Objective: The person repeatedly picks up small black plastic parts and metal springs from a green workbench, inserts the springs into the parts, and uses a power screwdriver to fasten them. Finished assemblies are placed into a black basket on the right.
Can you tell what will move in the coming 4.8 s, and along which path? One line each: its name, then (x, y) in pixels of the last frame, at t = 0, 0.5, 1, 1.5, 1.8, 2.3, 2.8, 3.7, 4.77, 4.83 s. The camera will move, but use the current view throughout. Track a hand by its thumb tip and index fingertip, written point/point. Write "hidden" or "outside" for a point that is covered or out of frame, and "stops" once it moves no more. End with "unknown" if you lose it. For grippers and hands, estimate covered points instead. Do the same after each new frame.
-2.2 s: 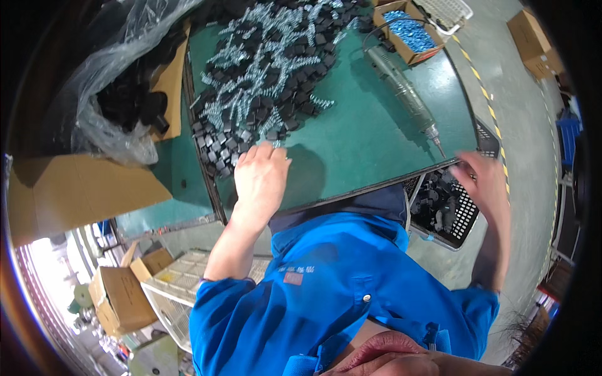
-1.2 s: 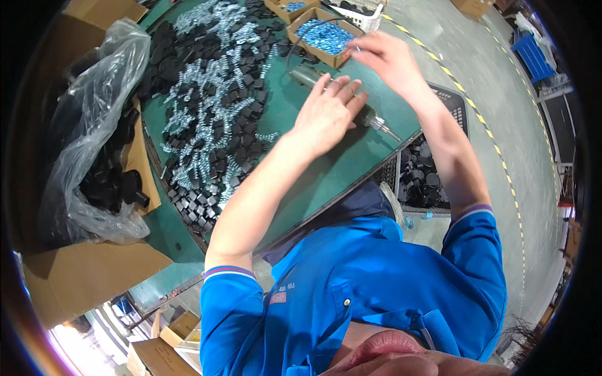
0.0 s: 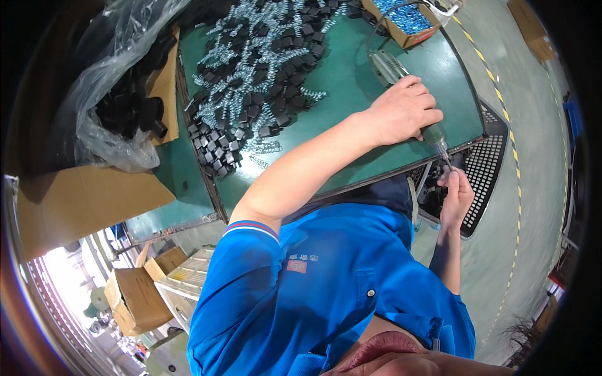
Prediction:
green power screwdriver: (409, 99) (403, 86) stops
black round-base bracket: (152, 113) (152, 113) (152, 113) (152, 113) (152, 113) (152, 113) (152, 113) (233, 113) (358, 176) (354, 176)
small black plastic cap: hidden hidden hidden (335, 115) (345, 139) (334, 148) (274, 158) (376, 116) (383, 138) (380, 136)
metal coil spring: hidden hidden (265, 161) (306, 136) (332, 140) (325, 148) (269, 162) (359, 120) hidden hidden
left hand: (417, 136)/(437, 119) (354, 156)/(363, 140) (261, 167)/(259, 158) (294, 143)/(297, 130) (328, 140)/(332, 134) (316, 140)/(331, 149) (254, 146)/(284, 162) (223, 148)/(214, 148) (340, 133)/(358, 113) (340, 137)/(361, 112)
right hand: (452, 172)/(446, 167) (449, 168)/(450, 163) (331, 119)/(327, 108) (332, 131)/(325, 105) (346, 150)/(342, 128) (340, 166)/(330, 135) (279, 169)/(268, 150) (367, 130)/(372, 107) (370, 146)/(383, 127) (367, 143)/(382, 124)

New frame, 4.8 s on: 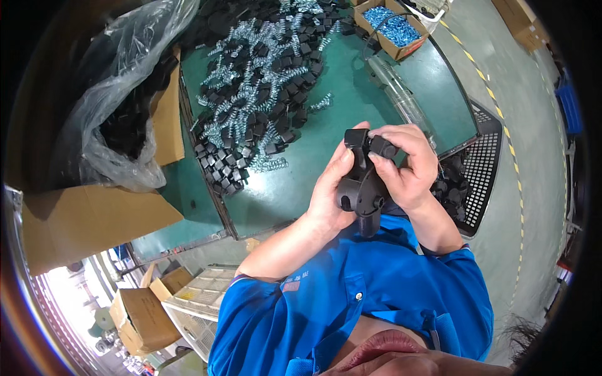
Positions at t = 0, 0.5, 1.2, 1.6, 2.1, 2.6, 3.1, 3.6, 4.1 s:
green power screwdriver: (400, 95) (400, 95) (400, 95) (400, 95) (400, 80) (458, 127) (450, 117) (448, 110) (423, 63)
black round-base bracket: (360, 185) (340, 180) (348, 158) (338, 157) stops
small black plastic cap: (382, 147) (366, 154) (371, 152) hidden hidden hidden hidden hidden hidden
left hand: (345, 150)/(362, 126) (345, 166)/(347, 137) (360, 159)/(357, 136) (363, 167)/(365, 145) (360, 164)/(363, 140) (363, 166)/(369, 141) (366, 164)/(366, 147) (366, 165)/(367, 148) (364, 164)/(364, 142)
right hand: (370, 154)/(382, 135) (372, 167)/(375, 146) (367, 163)/(376, 147) (393, 166)/(402, 152) (404, 113)/(415, 76) (404, 140)/(453, 65) (390, 135)/(435, 63) (379, 137)/(383, 106) (397, 85)/(400, 55)

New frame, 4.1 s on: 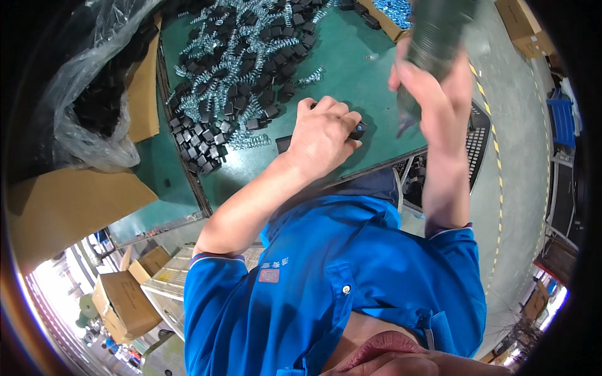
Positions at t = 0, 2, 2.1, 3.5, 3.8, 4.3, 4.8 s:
green power screwdriver: (433, 47) (390, 67) (390, 67) (399, 92) (403, 90) stops
metal coil spring: hidden hidden hidden hidden (314, 112) (317, 114) (285, 135)
left hand: (351, 145)/(353, 122) (324, 83)/(319, 78) (323, 88)/(319, 82) (404, 130)/(431, 113) (414, 133)/(437, 115) (305, 122)/(307, 109) (275, 141)/(277, 143)
right hand: (402, 65)/(407, 35) (403, 9)/(405, 2) (407, 11)/(408, 4) (437, 164)/(431, 156) (441, 164)/(444, 155) (353, 126)/(352, 108) (292, 134)/(292, 127)

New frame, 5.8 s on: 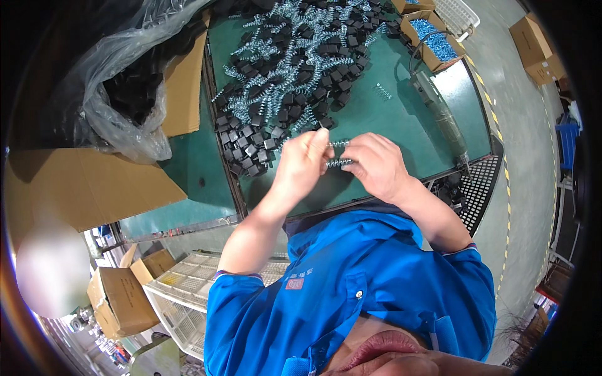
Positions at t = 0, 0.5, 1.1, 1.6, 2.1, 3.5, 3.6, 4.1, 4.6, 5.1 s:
black round-base bracket: hidden hidden hidden hidden hidden (379, 158) (383, 160) (380, 158) (387, 179) (384, 172)
small black plastic cap: hidden (343, 72) (382, 135) (353, 144) (325, 137) (448, 147) (448, 149) (439, 145) (414, 146) (411, 151)
metal coil spring: (339, 144) (352, 140) (356, 136) (342, 145) (314, 145) (435, 150) (435, 151) (427, 144) hidden hidden
metal coil spring: (339, 163) (352, 115) hidden hidden hidden hidden hidden hidden hidden hidden
left hand: (325, 134)/(325, 154) (345, 142)/(342, 132) (343, 139)/(345, 133) (335, 143)/(345, 142) (308, 132)/(319, 145) (355, 193)/(365, 170) (365, 195)/(369, 165) (397, 147)/(395, 127) (386, 148)/(397, 134) (395, 161)/(393, 137)
right hand: (343, 168)/(348, 157) (355, 77)/(351, 72) (379, 144)/(370, 126) (365, 170)/(358, 113) (326, 146)/(318, 127) (445, 156)/(447, 140) (444, 157)/(447, 141) (432, 153)/(439, 138) (410, 154)/(422, 138) (409, 162)/(414, 144)

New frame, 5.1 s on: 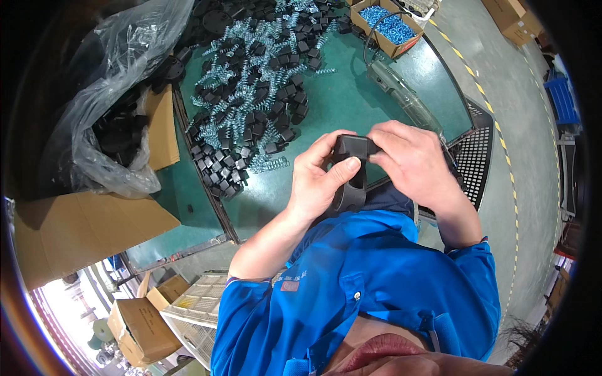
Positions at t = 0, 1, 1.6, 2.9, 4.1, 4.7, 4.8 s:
green power screwdriver: (404, 97) (402, 94) (465, 118) (443, 76) (394, 85) stops
black round-base bracket: (350, 173) (336, 156) (335, 156) (337, 155) hidden hidden hidden
left hand: (356, 161)/(353, 136) (360, 165)/(363, 143) (362, 165)/(366, 143) (364, 163)/(365, 144) (370, 110)/(369, 101) (323, 89)/(320, 78) (326, 59)/(323, 49)
right hand: (374, 158)/(374, 140) (399, 107)/(410, 80) (448, 135)/(445, 59) (392, 110)/(398, 61) (471, 171)/(475, 153) (396, 32)/(396, 30) (395, 27)/(394, 25)

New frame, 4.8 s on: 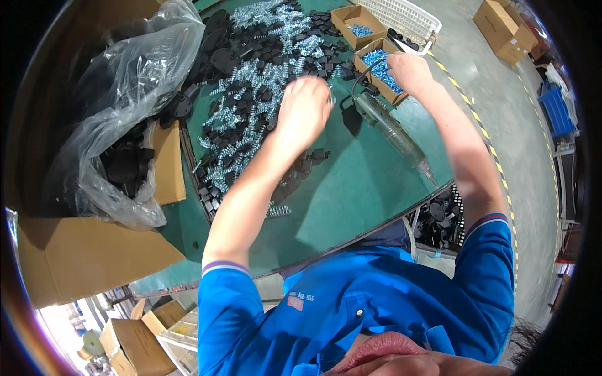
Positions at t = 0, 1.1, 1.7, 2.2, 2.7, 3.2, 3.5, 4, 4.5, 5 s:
green power screwdriver: (392, 130) (387, 130) (404, 154) (408, 151) stops
small black plastic cap: hidden hidden hidden hidden hidden hidden hidden (363, 153) (381, 178) (398, 165)
metal coil spring: hidden (424, 142) (437, 166) (444, 168) (447, 169) (370, 182) (302, 168) (340, 173) (361, 181) (365, 195)
small blue screw: hidden (455, 196) (439, 207) (446, 206) (448, 207) hidden hidden hidden hidden hidden
left hand: (328, 106)/(326, 97) (419, 150)/(422, 144) (431, 171)/(434, 165) (438, 174)/(440, 166) (440, 174)/(440, 168) (370, 187)/(367, 178) (305, 172)/(301, 165) (328, 175)/(332, 165) (345, 180)/(349, 178) (351, 195)/(356, 192)
right hand: (394, 69)/(393, 67) (456, 199)/(452, 191) (444, 212)/(440, 206) (447, 210)/(444, 204) (449, 211)/(449, 205) (422, 174)/(420, 162) (324, 113)/(318, 103) (363, 162)/(358, 145) (380, 188)/(377, 167) (389, 182)/(388, 163)

